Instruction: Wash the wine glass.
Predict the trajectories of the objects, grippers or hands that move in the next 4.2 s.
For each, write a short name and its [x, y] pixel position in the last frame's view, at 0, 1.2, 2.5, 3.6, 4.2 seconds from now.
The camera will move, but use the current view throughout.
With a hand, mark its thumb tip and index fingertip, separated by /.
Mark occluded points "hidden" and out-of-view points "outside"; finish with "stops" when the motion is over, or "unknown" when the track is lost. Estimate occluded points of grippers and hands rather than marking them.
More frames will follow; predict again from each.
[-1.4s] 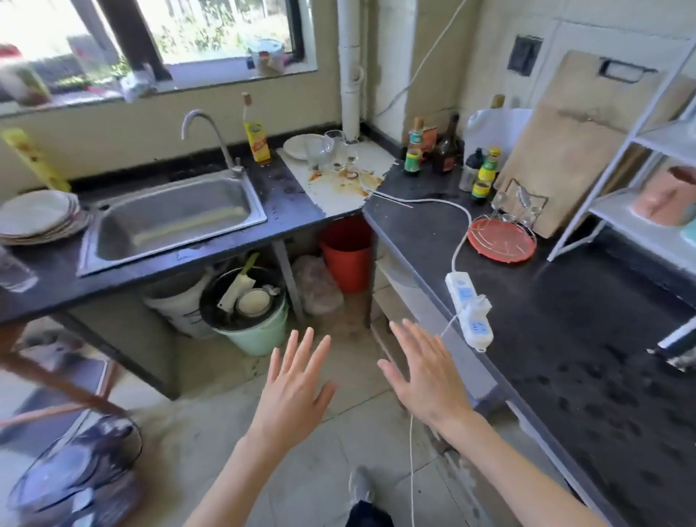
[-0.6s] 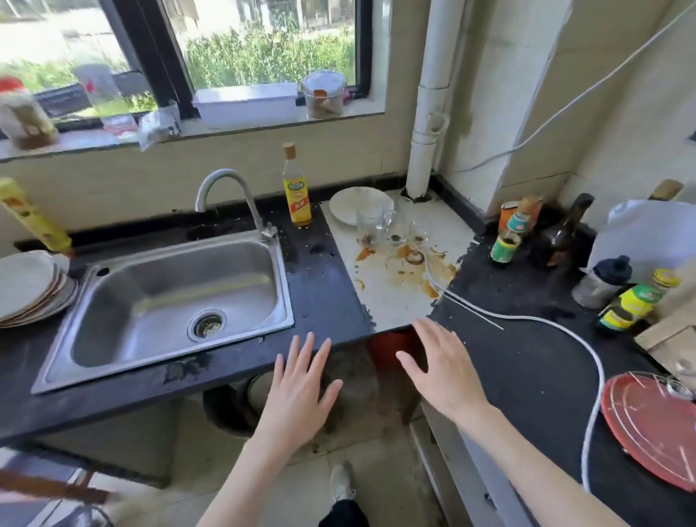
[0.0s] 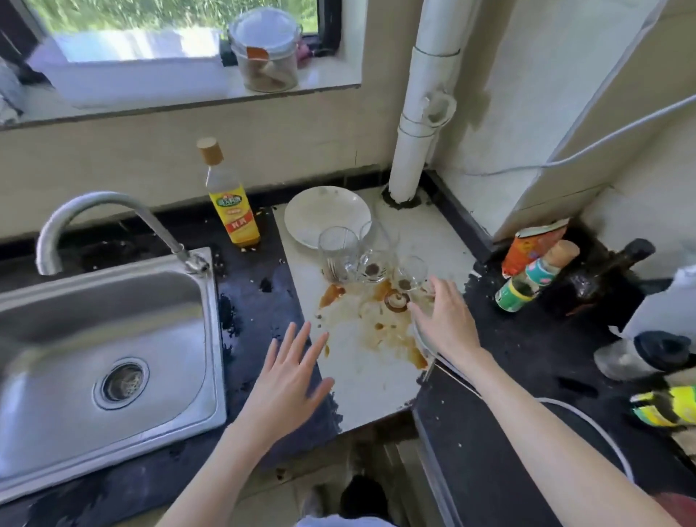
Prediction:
small clear wine glass: [406, 283] [168, 346] [147, 345] [160, 362] [150, 339]
metal faucet handle: [197, 263] [197, 263] [182, 263] [170, 263] [170, 263]
left hand: [336, 372]/[325, 323] [148, 362]/[126, 330] [123, 340]/[101, 323] [119, 336]/[133, 350] [126, 334]/[110, 315]
right hand: [409, 300]/[430, 273] [104, 352]/[130, 323] [161, 287]/[177, 265] [134, 335]/[145, 348] [109, 320]/[108, 316]

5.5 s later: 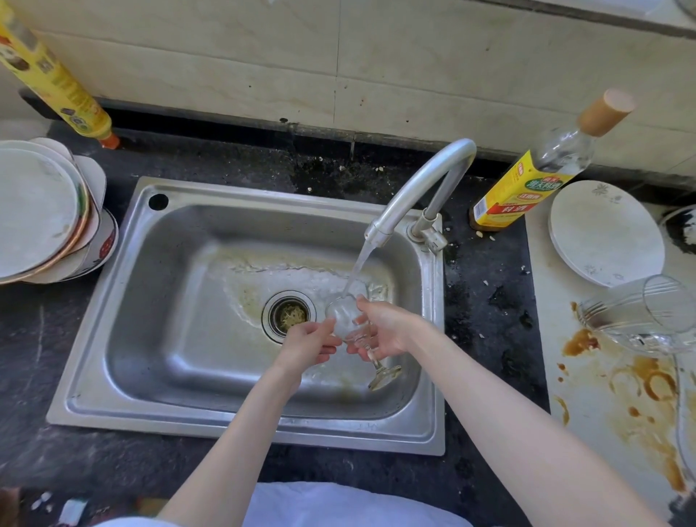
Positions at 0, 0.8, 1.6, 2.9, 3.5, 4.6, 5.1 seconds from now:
small clear wine glass: [356, 330] [365, 295] [354, 290] [362, 302] [369, 299] [359, 315] [364, 313]
left hand: [335, 315]/[337, 330] [367, 285]/[350, 261] [373, 298]/[351, 260] [347, 287]/[354, 271] [366, 322]/[360, 317] [346, 338]/[363, 335] [352, 333]/[362, 329]
right hand: [355, 298]/[354, 326] [383, 260]/[347, 280] [373, 254]/[333, 271] [384, 265]/[345, 288] [375, 251]/[348, 297] [361, 268]/[333, 306] [366, 267]/[331, 304]

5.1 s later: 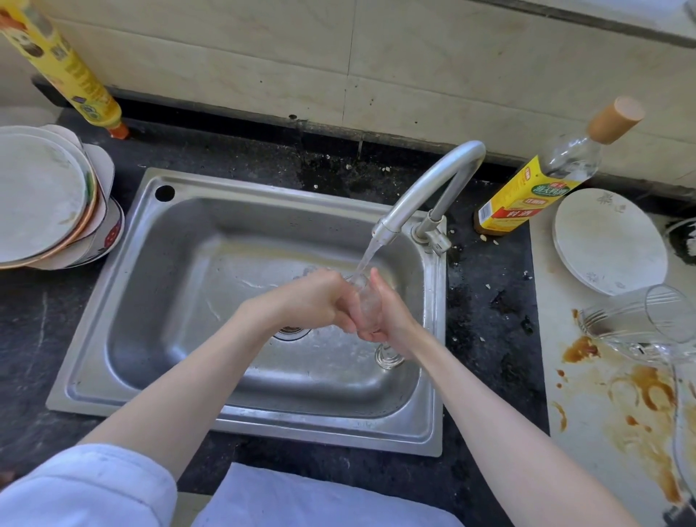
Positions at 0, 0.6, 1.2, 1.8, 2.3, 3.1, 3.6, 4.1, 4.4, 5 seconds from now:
small clear wine glass: [367, 311] [362, 306] [364, 303] [367, 307] [367, 303] [363, 309] [361, 309] [351, 305] [327, 288] [328, 300]
left hand: [354, 330]/[364, 327] [352, 314]/[346, 298] [347, 321]/[358, 322] [363, 328]/[365, 327] [350, 314]/[346, 299] [348, 328]/[353, 321] [341, 322]/[341, 313] [341, 286]/[341, 291] [308, 264]/[308, 275] [307, 289]/[308, 301]
right hand: [370, 265]/[334, 301] [354, 269]/[346, 285] [371, 259]/[335, 287] [370, 257]/[328, 288] [369, 260]/[342, 288] [367, 259]/[340, 309] [365, 262]/[340, 308] [354, 266]/[335, 306] [340, 281]/[341, 306] [353, 260]/[353, 274]

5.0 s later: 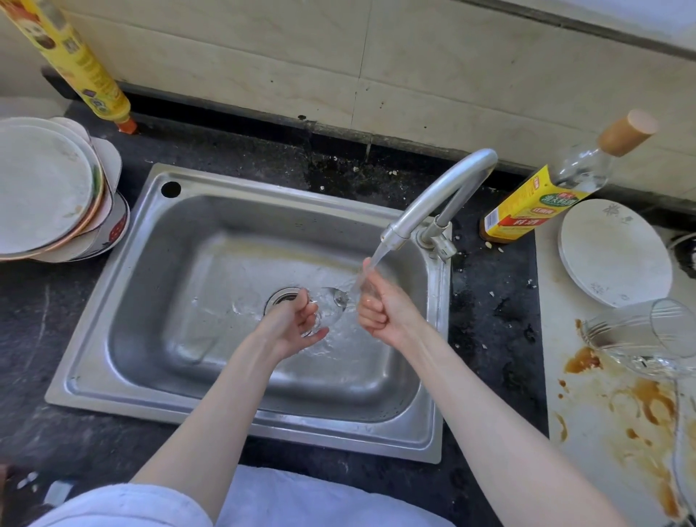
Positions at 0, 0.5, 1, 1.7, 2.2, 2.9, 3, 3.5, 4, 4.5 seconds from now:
small clear wine glass: [332, 303] [318, 298] [324, 269] [361, 299] [352, 299] [360, 281] [362, 277] [367, 268] [369, 288] [374, 300]
left hand: [311, 291]/[311, 303] [290, 284]/[297, 296] [318, 239]/[314, 250] [377, 309]/[361, 267] [373, 316]/[353, 275] [381, 299]/[363, 255] [384, 298]/[364, 253] [390, 287]/[372, 245] [387, 295]/[359, 269] [367, 333]/[349, 289]
right hand: [359, 264]/[358, 278] [352, 277]/[348, 285] [338, 288]/[343, 302] [355, 322]/[349, 316] [415, 286]/[414, 276] [440, 255]/[429, 252] [441, 254]/[431, 249] [458, 248]/[440, 251] [393, 280]/[387, 288] [387, 282]/[380, 298]

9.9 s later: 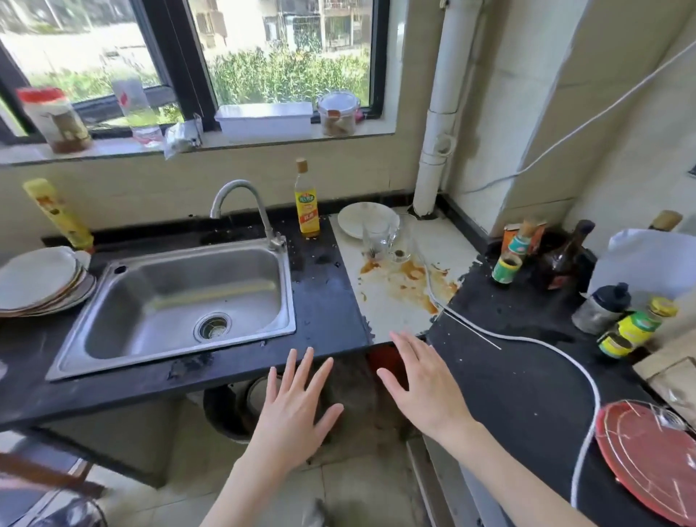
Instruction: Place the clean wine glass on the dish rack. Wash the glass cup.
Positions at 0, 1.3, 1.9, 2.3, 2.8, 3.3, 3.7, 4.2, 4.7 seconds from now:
ribbed glass mug: [375, 240] [374, 238] [310, 251] [239, 268] [232, 270] [230, 277] [232, 280] [240, 292] [231, 279]
metal faucet handle: [280, 241] [280, 241] [280, 241] [280, 241] [267, 233] [257, 228] stops
left hand: [345, 396]/[331, 363] [382, 236]/[386, 242] [299, 245]/[305, 251] [222, 262]/[227, 270] [211, 267]/[215, 268] [207, 271]/[213, 277] [208, 271]/[214, 279] [210, 277]/[207, 280] [202, 255]/[209, 268]
right hand: [379, 364]/[389, 323] [387, 265]/[380, 248] [341, 260]/[333, 261] [288, 247]/[294, 241] [268, 241]/[270, 235] [267, 262]/[268, 244] [260, 262]/[264, 249] [225, 259]/[235, 289] [219, 255]/[215, 271]

